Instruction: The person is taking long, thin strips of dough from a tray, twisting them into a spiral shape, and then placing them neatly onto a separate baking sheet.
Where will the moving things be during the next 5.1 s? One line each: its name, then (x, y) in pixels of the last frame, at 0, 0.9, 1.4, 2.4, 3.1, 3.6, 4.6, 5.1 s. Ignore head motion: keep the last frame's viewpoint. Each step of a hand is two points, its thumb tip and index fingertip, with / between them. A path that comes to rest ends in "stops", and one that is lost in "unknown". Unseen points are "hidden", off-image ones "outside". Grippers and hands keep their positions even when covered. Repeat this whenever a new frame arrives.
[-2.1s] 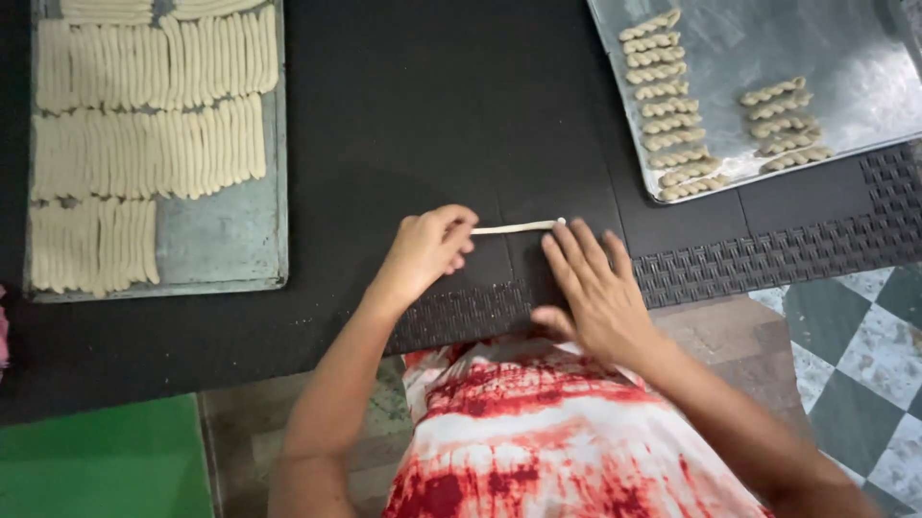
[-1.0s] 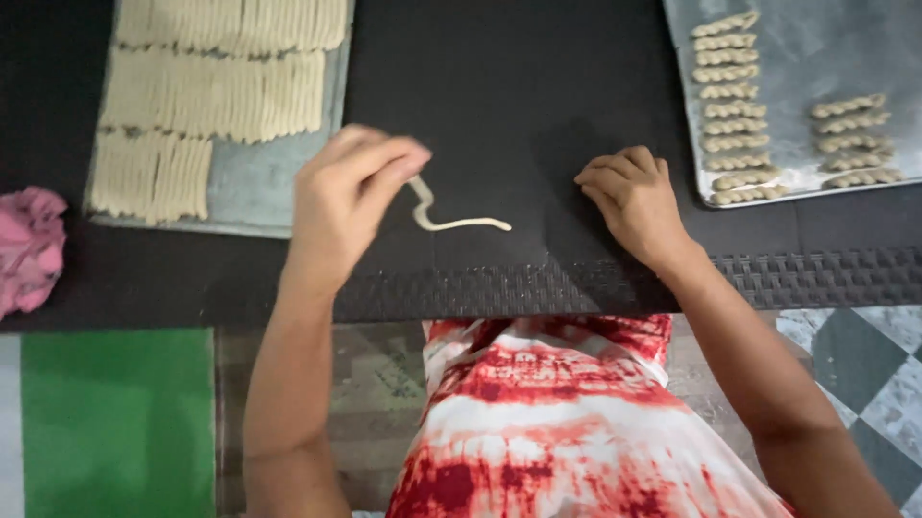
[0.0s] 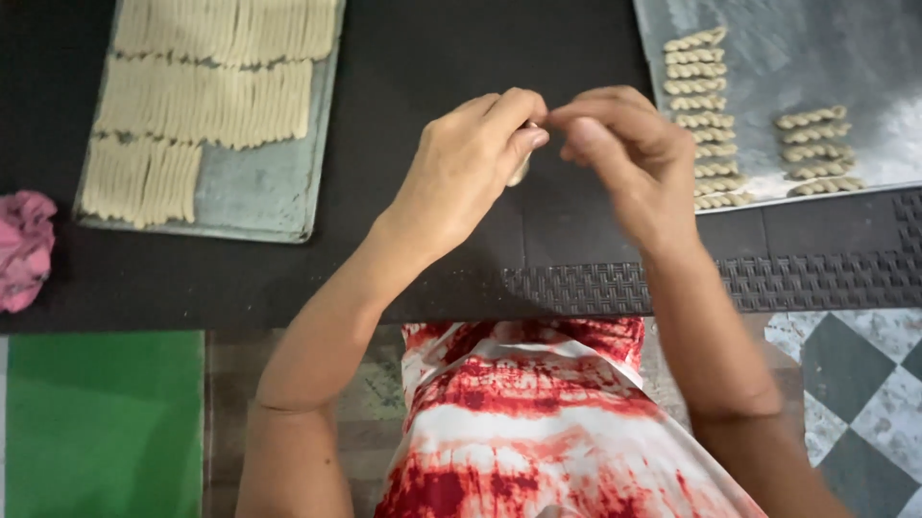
pale dough strip: (519, 173) (560, 163) (560, 213) (573, 151) (538, 192) (572, 181) (745, 139) (819, 93)
left hand: (539, 132)/(532, 129) (466, 134)/(477, 123) (474, 207)/(479, 144) (542, 65)/(532, 28) (497, 179)/(502, 172) (572, 196)/(580, 168) (703, 149)/(714, 135) (776, 101)/(769, 98)
right hand: (573, 125)/(550, 121) (655, 197)/(659, 182) (646, 250)/(661, 222) (628, 209)/(637, 175) (578, 183)/(581, 149) (589, 185)/(597, 139) (775, 136)/(782, 129) (851, 87)/(860, 77)

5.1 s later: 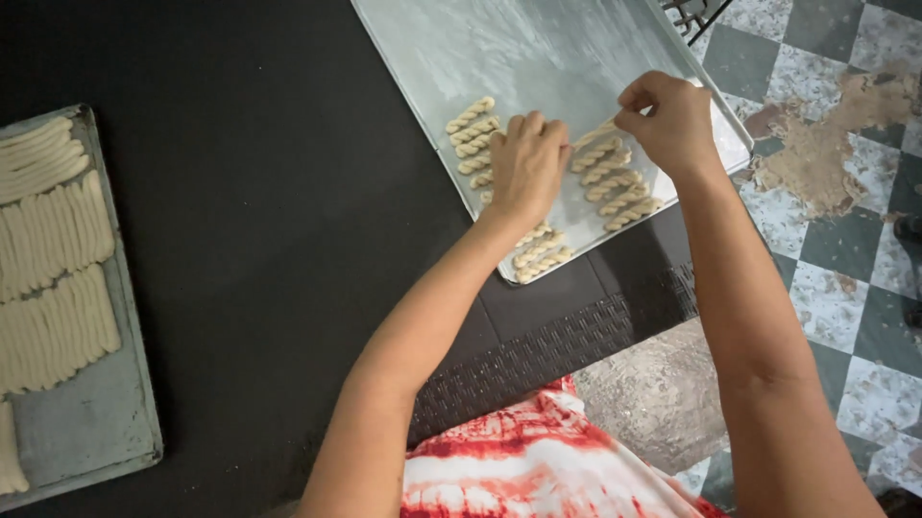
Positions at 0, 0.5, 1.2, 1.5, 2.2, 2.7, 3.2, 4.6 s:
pale dough strip: (108, 307) (108, 307) (108, 307) (106, 303) (186, 384) (370, 316) (345, 339) (396, 268)
left hand: (565, 146)/(557, 148) (490, 255)/(494, 228) (232, 478)/(242, 458) (236, 476)/(241, 460) (228, 385)/(234, 368) (178, 385)/(179, 370) (210, 324)/(217, 319) (295, 257)/(306, 245)
right hand: (621, 115)/(623, 107) (537, 192)/(549, 148) (117, 242)/(155, 249) (116, 254)/(119, 264) (191, 337)/(201, 319) (583, 219)/(582, 210) (516, 226)/(516, 222) (509, 279)/(509, 260)

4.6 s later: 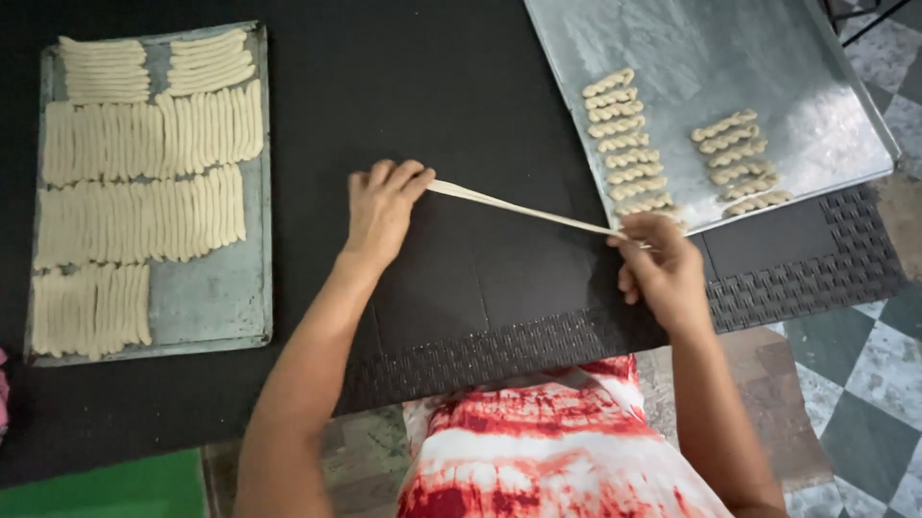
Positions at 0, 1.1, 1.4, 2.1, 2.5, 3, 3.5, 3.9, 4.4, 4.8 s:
pale dough strip: (521, 210) (509, 209) (504, 214) (494, 243) (514, 251) (520, 248) (537, 233) (548, 180) (602, 68) (600, 69)
left hand: (418, 190)/(430, 181) (429, 165)/(442, 145) (470, 104)/(459, 69) (405, 246)/(413, 231) (507, 245)/(513, 240) (527, 254)/(514, 244) (533, 229)/(527, 224) (538, 190)/(538, 171) (572, 79)/(566, 78) (561, 109)/(569, 72)
right hand: (624, 244)/(626, 226) (584, 264)/(588, 241) (564, 266)/(555, 240) (576, 248)/(578, 217) (532, 247)/(534, 212) (533, 249)/(537, 206) (534, 213)/(550, 193) (562, 169)/(563, 169) (634, 50)/(627, 50) (612, 67)/(612, 51)

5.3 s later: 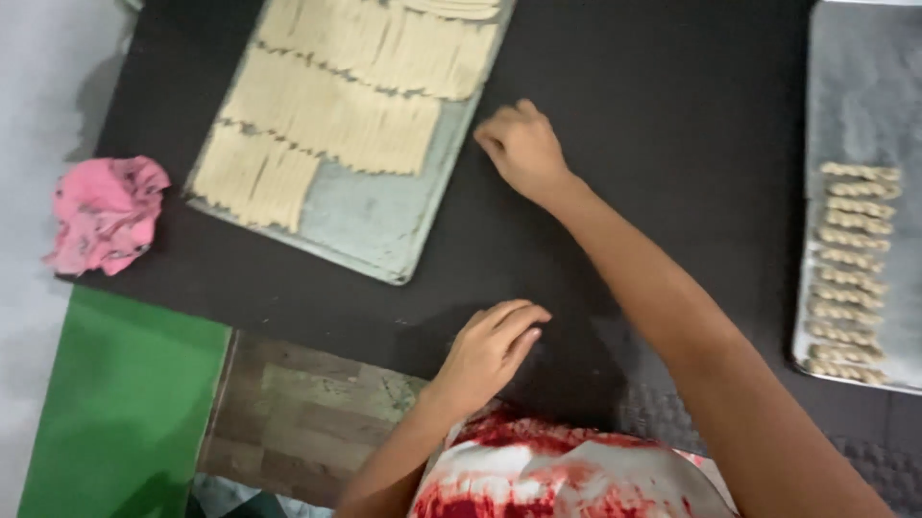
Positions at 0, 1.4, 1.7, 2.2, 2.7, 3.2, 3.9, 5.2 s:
pale dough strip: (428, 137) (696, 276) (754, 281) (719, 260) (720, 300) (654, 299) (680, 319) (675, 268)
left hand: (539, 330)/(549, 314) (552, 272)/(557, 265) (538, 237)/(546, 216) (544, 222)/(551, 220) (738, 293)/(755, 290) (670, 350)/(660, 343) (724, 306)/(757, 287) (682, 144)/(689, 104)
right hand: (480, 138)/(479, 137) (862, 284)/(888, 274) outside outside (798, 281)/(786, 270) (637, 267)/(666, 256) (737, 292)/(756, 303) (748, 367)/(748, 335)

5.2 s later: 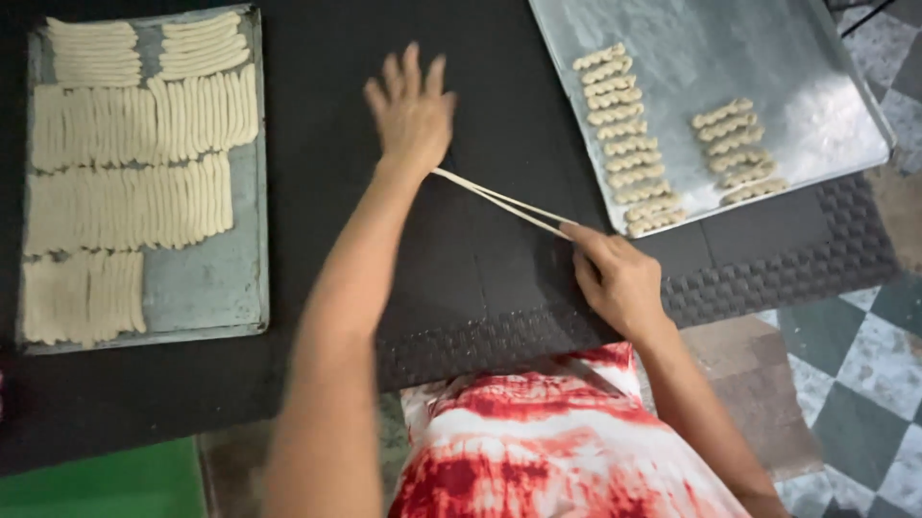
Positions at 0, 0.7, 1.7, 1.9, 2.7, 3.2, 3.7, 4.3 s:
pale dough strip: (500, 201) (507, 238) (507, 233) (501, 224) (526, 233) (587, 218) (708, 104) (714, 102)
left hand: (449, 96)/(437, 60) (415, 209)/(424, 195) (401, 231)/(409, 216) (436, 212)/(443, 203) (530, 217)/(524, 214) (586, 213)/(586, 201) (675, 114)/(658, 123) (679, 129)/(680, 110)
right hand: (581, 255)/(564, 229) (594, 289)/(592, 276) (608, 246)/(615, 218) (569, 225)/(569, 199) (548, 212)/(558, 182) (587, 192)/(579, 199) (763, 80)/(763, 77) (718, 103)/(731, 72)

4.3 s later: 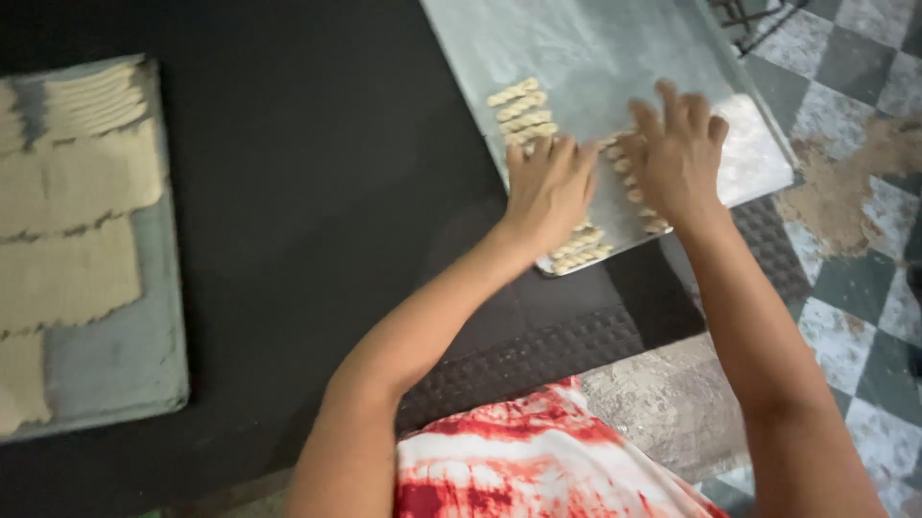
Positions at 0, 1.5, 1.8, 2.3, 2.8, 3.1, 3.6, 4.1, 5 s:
pale dough strip: (135, 256) (42, 331) (294, 290) (445, 246) (434, 220) (424, 211) (404, 276) (442, 256) (463, 257)
left hand: (591, 167)/(590, 150) (92, 395)/(68, 363) (240, 324)/(284, 317) (317, 284)/(321, 278) (201, 292)/(200, 299) (180, 292)/(196, 293) (316, 238)/(326, 224) (425, 223)/(433, 209) (354, 248)/(368, 237)
right hand: (631, 135)/(637, 107) outside (266, 287)/(261, 260) (548, 224)/(555, 209) (671, 203)/(666, 205) (645, 174)/(657, 177) (489, 205)/(487, 201) (452, 237)/(432, 227) (553, 278)/(554, 270)

